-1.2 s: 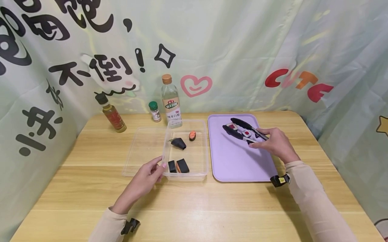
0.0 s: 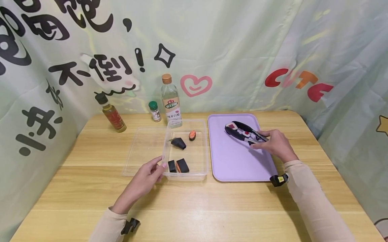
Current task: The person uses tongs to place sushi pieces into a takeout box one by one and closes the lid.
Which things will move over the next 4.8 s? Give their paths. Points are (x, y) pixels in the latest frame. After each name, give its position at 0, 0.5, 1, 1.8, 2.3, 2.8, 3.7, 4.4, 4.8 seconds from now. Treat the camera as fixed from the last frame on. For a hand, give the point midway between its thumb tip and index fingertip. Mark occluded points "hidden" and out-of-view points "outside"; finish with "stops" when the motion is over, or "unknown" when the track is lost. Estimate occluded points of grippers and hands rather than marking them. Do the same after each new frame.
black-tipped metal tongs: (249, 136) (249, 136) (247, 134) (242, 131) (236, 132) (232, 135) (223, 137) (224, 137) (231, 136)
square sushi roll with magenta center: (232, 127) (231, 127) (227, 125) (221, 123) (214, 124) (209, 126) (200, 130) (189, 151) (189, 151)
right hand: (258, 140) (257, 140) (256, 137) (252, 136) (247, 137) (242, 140) (234, 142) (234, 141) (241, 141)

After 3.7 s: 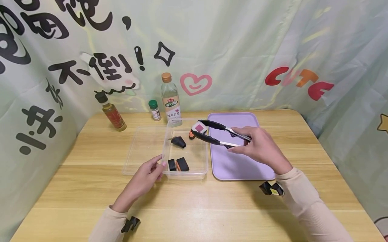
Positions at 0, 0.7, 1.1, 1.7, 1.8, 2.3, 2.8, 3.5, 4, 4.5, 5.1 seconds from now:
black-tipped metal tongs: (223, 136) (224, 135) (231, 135) (242, 134) (244, 134) (252, 134) (259, 136) (263, 139) (264, 139) (263, 139) (257, 137)
square sushi roll with magenta center: (199, 128) (189, 150) stops
small sushi roll with red center: (247, 133) (247, 133) (247, 133) (247, 133) (247, 133) (247, 133) (247, 133) (247, 133) (247, 132) (245, 131) (238, 129)
right hand: (234, 141) (234, 140) (241, 139) (252, 139) (254, 138) (262, 139) (267, 140) (273, 143) (273, 144) (272, 144) (267, 142)

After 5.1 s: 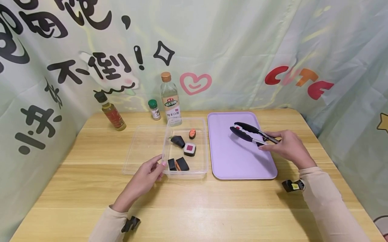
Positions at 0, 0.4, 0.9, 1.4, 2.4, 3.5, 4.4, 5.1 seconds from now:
black-tipped metal tongs: (256, 136) (251, 136) (243, 137) (236, 140) (224, 147) (229, 144) (258, 137) (276, 135)
small sushi roll with red center: (238, 128) (231, 128) (223, 130) (214, 133) (200, 142) (189, 159) stops
right hand: (267, 141) (261, 141) (254, 142) (247, 145) (234, 152) (239, 149) (266, 142) (283, 139)

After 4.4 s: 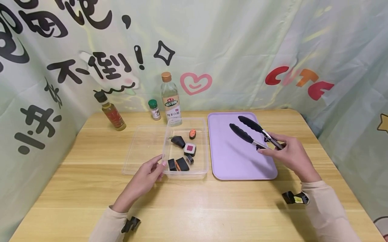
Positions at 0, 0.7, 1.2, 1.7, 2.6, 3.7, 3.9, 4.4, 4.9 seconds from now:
black-tipped metal tongs: (259, 137) (277, 135) (287, 138) (289, 140) (290, 140) (290, 144) stops
left hand: (169, 160) (168, 160) (169, 159) (169, 159) (169, 159) (141, 154) (137, 154) (129, 157) (127, 158)
right hand: (267, 142) (283, 139) (292, 141) (295, 144) (297, 145) (283, 140) (263, 145) (215, 167) (185, 192)

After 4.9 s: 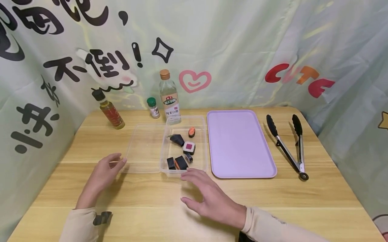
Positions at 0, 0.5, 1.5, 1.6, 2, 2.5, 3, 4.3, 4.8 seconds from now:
clear plastic lid: (144, 149) (144, 149) (144, 149) (144, 149) (142, 153) (138, 153) (136, 147) (162, 123) (180, 121)
left hand: (126, 157) (127, 158) (126, 162) (125, 163) (122, 167) (116, 168) (115, 166) (142, 145) (156, 144)
right hand: (184, 192) (164, 200) (158, 186) (158, 185) (155, 183) (150, 185) (147, 185) (191, 139) (207, 123)

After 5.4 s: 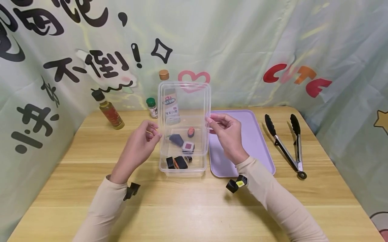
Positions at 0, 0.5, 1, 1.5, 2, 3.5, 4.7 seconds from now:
clear plastic lid: (184, 118) (185, 111) (185, 116) (185, 124) (184, 129) (184, 141) (184, 142)
left hand: (161, 132) (160, 121) (161, 123) (163, 125) (161, 128) (166, 139) (170, 138)
right hand: (212, 117) (213, 115) (215, 118) (215, 122) (213, 130) (205, 146) (203, 140)

